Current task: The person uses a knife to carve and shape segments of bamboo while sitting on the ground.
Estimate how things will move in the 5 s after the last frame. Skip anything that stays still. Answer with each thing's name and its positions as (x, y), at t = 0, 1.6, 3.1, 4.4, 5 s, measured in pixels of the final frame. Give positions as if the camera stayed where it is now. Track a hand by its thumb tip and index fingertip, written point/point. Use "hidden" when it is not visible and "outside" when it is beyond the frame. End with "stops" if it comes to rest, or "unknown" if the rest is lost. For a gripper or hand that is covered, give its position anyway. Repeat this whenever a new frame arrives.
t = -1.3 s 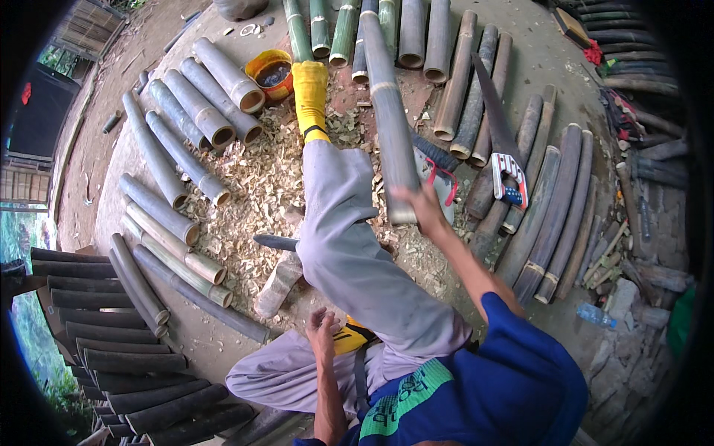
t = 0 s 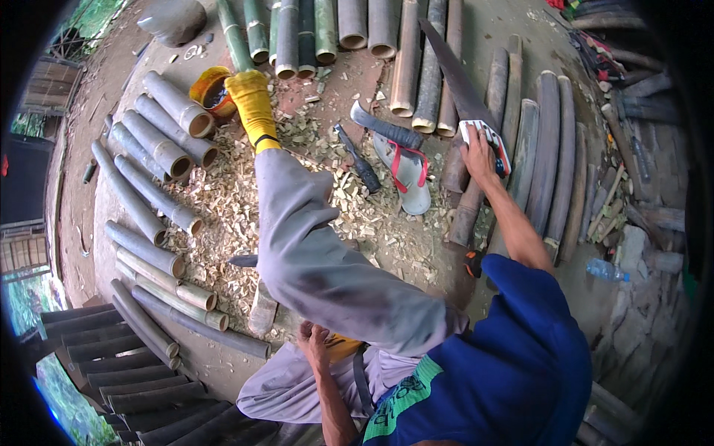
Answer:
hand saw with patterned handle: (467, 98) (491, 140) stops
speckled blue-gray bamboo segment: (431, 65) (431, 65) (430, 57) (421, 50) (421, 50)
left hand: (317, 322)/(312, 317) (321, 320)/(317, 314) (321, 322)/(319, 314) (327, 306)/(323, 301) (325, 307)/(320, 303)
right hand: (465, 148)/(470, 126) (454, 130)/(449, 109) (436, 118)/(432, 95) (421, 109)/(434, 83) (420, 106)/(434, 78)

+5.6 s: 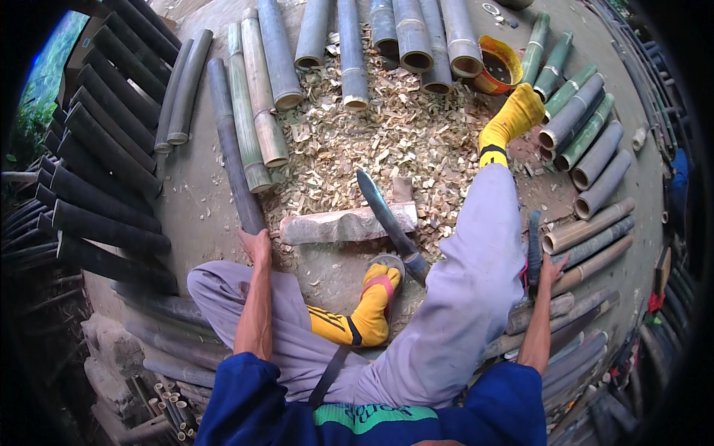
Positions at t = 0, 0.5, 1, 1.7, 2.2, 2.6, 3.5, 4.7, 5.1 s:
long dark bamboo segment: (231, 151) (242, 136) (226, 145) (224, 146) (227, 144) (222, 147) (224, 145) (273, 235) (267, 275)
left hand: (264, 230)/(242, 226) (275, 220)/(253, 220) (266, 225)/(257, 224) (266, 225)/(251, 227) (266, 226)/(244, 226) (265, 227)/(243, 227) (263, 229)/(239, 230) (355, 309)/(377, 294) (306, 315)/(336, 308)
right hand: (546, 253)/(571, 252) (552, 261)/(579, 262) (537, 254)/(567, 256) (536, 253)/(566, 255) (539, 254)/(567, 256) (537, 251)/(566, 252) (537, 253)/(566, 254) (390, 336)/(406, 299) (344, 358)/(369, 319)

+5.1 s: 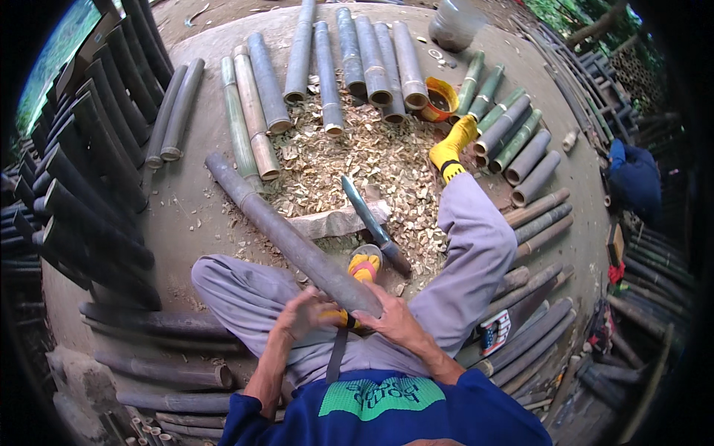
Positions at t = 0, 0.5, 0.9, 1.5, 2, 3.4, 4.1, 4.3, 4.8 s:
long dark bamboo segment: (290, 240) (311, 269) (251, 259) (225, 203) (215, 183) (279, 174) (291, 187) (293, 180) (296, 187)
large carving knife: (371, 224) (371, 224) (371, 224) (371, 224) (366, 221) (381, 209) (380, 193) (388, 192) (384, 183)
left hand: (312, 289)/(333, 288) (257, 224)/(275, 226) (156, 235)/(187, 209) (53, 210)/(71, 136) (163, 171)/(163, 137) (245, 156)/(234, 126) (238, 162)/(216, 120) (232, 169)/(226, 117) (232, 188)/(228, 126)
right hand: (354, 315)/(367, 282) (394, 348)/(408, 309) (385, 317)/(398, 284) (398, 288)/(406, 269) (379, 266)/(392, 241) (380, 256)/(392, 244) (376, 240)/(389, 230) (386, 244)/(397, 237) (385, 243)/(395, 234)

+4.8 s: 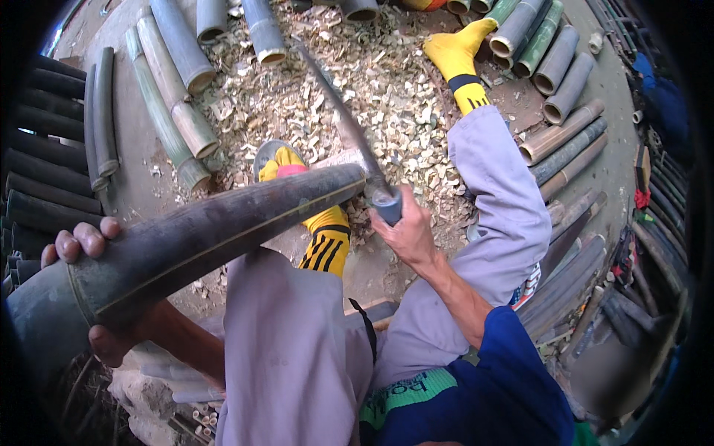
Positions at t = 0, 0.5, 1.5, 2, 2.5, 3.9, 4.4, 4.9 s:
long dark bamboo segment: (187, 243) (188, 250) (189, 258) (185, 264) (181, 261) (182, 267) (190, 273) (189, 259)
large carving knife: (354, 134) (374, 114) (383, 112) (356, 151) (339, 146) (341, 145) (347, 147) (355, 133)
left hand: (104, 352)/(54, 251) (110, 362)/(52, 249) (93, 359)/(57, 284) (110, 380)/(54, 301) (96, 353)/(54, 273) (93, 367)/(57, 306) (117, 397)/(60, 328) (75, 348)/(49, 285)
right hand: (376, 212)/(389, 196) (377, 207)/(392, 192) (363, 209)/(381, 194) (361, 206)/(374, 190) (371, 204)/(378, 191) (369, 199)/(379, 182) (376, 207)/(381, 191) (379, 205)/(389, 188)

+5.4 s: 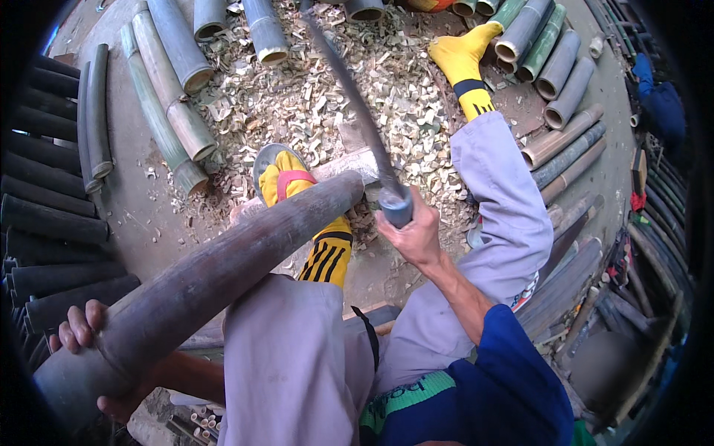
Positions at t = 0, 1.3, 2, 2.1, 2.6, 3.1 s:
long dark bamboo segment: (201, 281) (206, 289) (205, 287) (198, 276) (261, 210) (262, 187)
large carving knife: (366, 125) (385, 117) (354, 157) (364, 147) (348, 138) (361, 156)
left hand: (113, 411)/(57, 342) (140, 428)/(63, 372) (116, 415)/(54, 342) (100, 385)/(65, 325) (182, 259)/(189, 262) (212, 232)/(199, 213)

